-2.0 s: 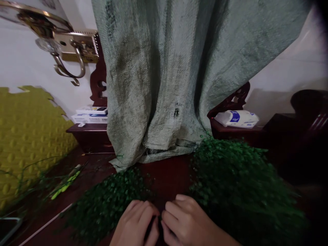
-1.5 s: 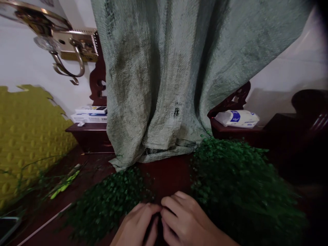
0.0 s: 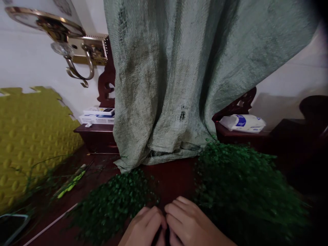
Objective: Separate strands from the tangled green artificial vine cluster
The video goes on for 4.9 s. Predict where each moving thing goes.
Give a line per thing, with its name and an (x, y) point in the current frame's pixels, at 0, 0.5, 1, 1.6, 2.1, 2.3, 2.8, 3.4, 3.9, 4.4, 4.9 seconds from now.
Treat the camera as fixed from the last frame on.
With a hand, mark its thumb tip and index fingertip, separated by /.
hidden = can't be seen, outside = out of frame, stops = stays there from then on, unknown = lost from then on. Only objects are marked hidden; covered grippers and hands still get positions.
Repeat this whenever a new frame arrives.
small green artificial vine strand: hidden hidden hidden hidden hidden hidden hidden hidden hidden (167, 214) (173, 209)
left hand: (152, 227)/(161, 235) (156, 223)/(165, 226) (155, 226)/(165, 226) (153, 228)/(164, 228) (155, 222)/(163, 225) (156, 220)/(163, 225) (154, 221)/(163, 218) (147, 212)/(159, 204) (156, 222)/(168, 216) (157, 226)/(167, 229) (158, 226)/(167, 231)
right hand: (172, 223)/(170, 231) (168, 217)/(166, 223) (169, 218)/(168, 227) (169, 224)/(171, 230) (166, 230)/(170, 229) (167, 226)/(170, 226) (168, 218)/(167, 220) (173, 213)/(161, 202) (173, 211)/(168, 216) (175, 227)/(166, 220) (175, 220)/(166, 205)

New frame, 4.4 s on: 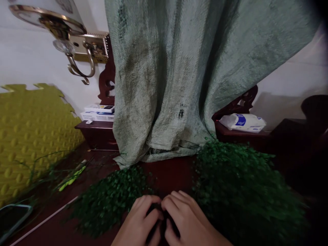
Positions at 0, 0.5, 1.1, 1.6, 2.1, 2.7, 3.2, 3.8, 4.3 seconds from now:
small green artificial vine strand: (163, 209) (169, 205) (169, 200) (172, 208) (162, 208) (164, 208) (170, 207) (178, 206) (177, 196)
left hand: (154, 219)/(163, 223) (154, 219)/(163, 224) (153, 218)/(162, 222) (161, 218)/(166, 206) (156, 207)/(160, 211) (142, 184)/(145, 186) (141, 184)/(145, 185) (141, 185)/(145, 186) (142, 186)/(146, 188)
right hand: (171, 221)/(162, 215) (171, 215)/(163, 200) (175, 201)/(171, 205) (169, 214)/(167, 212) (168, 208)/(161, 216) (168, 203)/(164, 213) (167, 203)/(170, 216) (165, 201)/(162, 198) (172, 194)/(165, 189)

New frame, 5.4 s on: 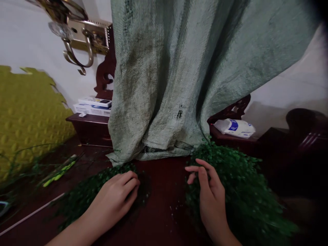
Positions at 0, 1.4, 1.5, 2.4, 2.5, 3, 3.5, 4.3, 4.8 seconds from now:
small green artificial vine strand: (194, 188) (171, 188) (170, 188) (169, 189) (168, 188) (171, 193) (171, 189) (170, 185) (176, 193)
left hand: (135, 186)/(139, 189) (139, 196)/(144, 201) (139, 196)/(144, 202) (140, 198)/(145, 203) (140, 198)/(145, 203) (139, 198)/(143, 203) (139, 199)/(144, 204) (139, 202)/(144, 208) (139, 202)/(144, 209)
right hand: (201, 166)/(196, 162) (167, 183)/(164, 186) (167, 184)/(163, 188) (166, 187)/(163, 192) (166, 187)/(162, 192) (163, 189)/(161, 188) (171, 196)/(161, 180) (173, 187)/(165, 169) (167, 186)/(163, 185)

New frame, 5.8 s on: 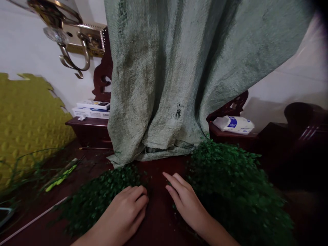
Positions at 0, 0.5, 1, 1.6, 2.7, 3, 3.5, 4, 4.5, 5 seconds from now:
small green artificial vine strand: (175, 191) (169, 185) (168, 185) (166, 189) (161, 195) (169, 197) (176, 187) (178, 185) stops
left hand: (142, 203)/(148, 209) (143, 202)/(147, 208) (142, 202)/(147, 207) (142, 201)/(147, 207) (143, 200)/(148, 205) (143, 201)/(147, 206) (146, 202)/(153, 199) (146, 200)/(151, 201) (145, 202)/(151, 203) (145, 204)/(151, 206)
right hand: (167, 186)/(161, 174) (168, 186)/(161, 171) (166, 187)/(165, 194) (166, 191)/(166, 198) (159, 199)/(167, 205) (164, 194)/(165, 196) (180, 193)/(169, 174) (181, 182)/(173, 172) (175, 181)/(170, 183) (175, 175)/(169, 179)

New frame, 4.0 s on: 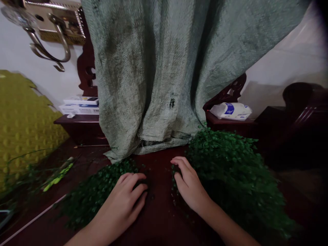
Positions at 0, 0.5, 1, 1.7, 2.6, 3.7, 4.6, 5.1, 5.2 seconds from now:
small green artificial vine strand: (176, 174) (174, 176) (175, 176) (173, 181) (168, 194) (166, 177) stops
left hand: (144, 191)/(149, 191) (144, 192)/(150, 193) (144, 195)/(150, 196) (146, 197)/(156, 184) (141, 187)/(145, 182) (146, 196)/(154, 190) (157, 219)/(166, 193) (150, 198)/(151, 175) (148, 194)/(148, 173)
right hand: (178, 171)/(171, 163) (173, 171)/(168, 173) (172, 165)/(166, 169) (166, 172)/(166, 179) (166, 192)/(165, 197) (170, 177)/(165, 178) (168, 176)/(163, 179) (166, 177)/(160, 177) (166, 177)/(160, 177)

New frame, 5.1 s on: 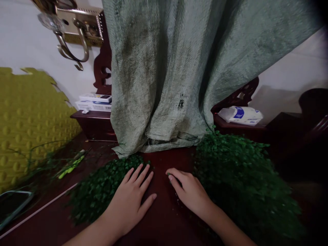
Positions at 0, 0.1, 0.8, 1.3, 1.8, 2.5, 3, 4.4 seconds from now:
small green artificial vine strand: (171, 178) (171, 178) (165, 190) (163, 195) (167, 189) (180, 185) (172, 181) (181, 184)
left hand: (154, 195)/(156, 172) (152, 191)/(153, 170) (154, 193)/(161, 184) (157, 200)/(164, 195) (157, 200)/(163, 195) (157, 199)/(162, 198) (157, 199)/(161, 201) (158, 202)/(159, 206)
right hand: (171, 176)/(164, 175) (171, 176)/(165, 175) (164, 192)/(168, 199) (163, 196)/(169, 207) (165, 188)/(165, 199) (176, 170)/(175, 176) (170, 175)/(168, 178) (176, 163)/(166, 173)

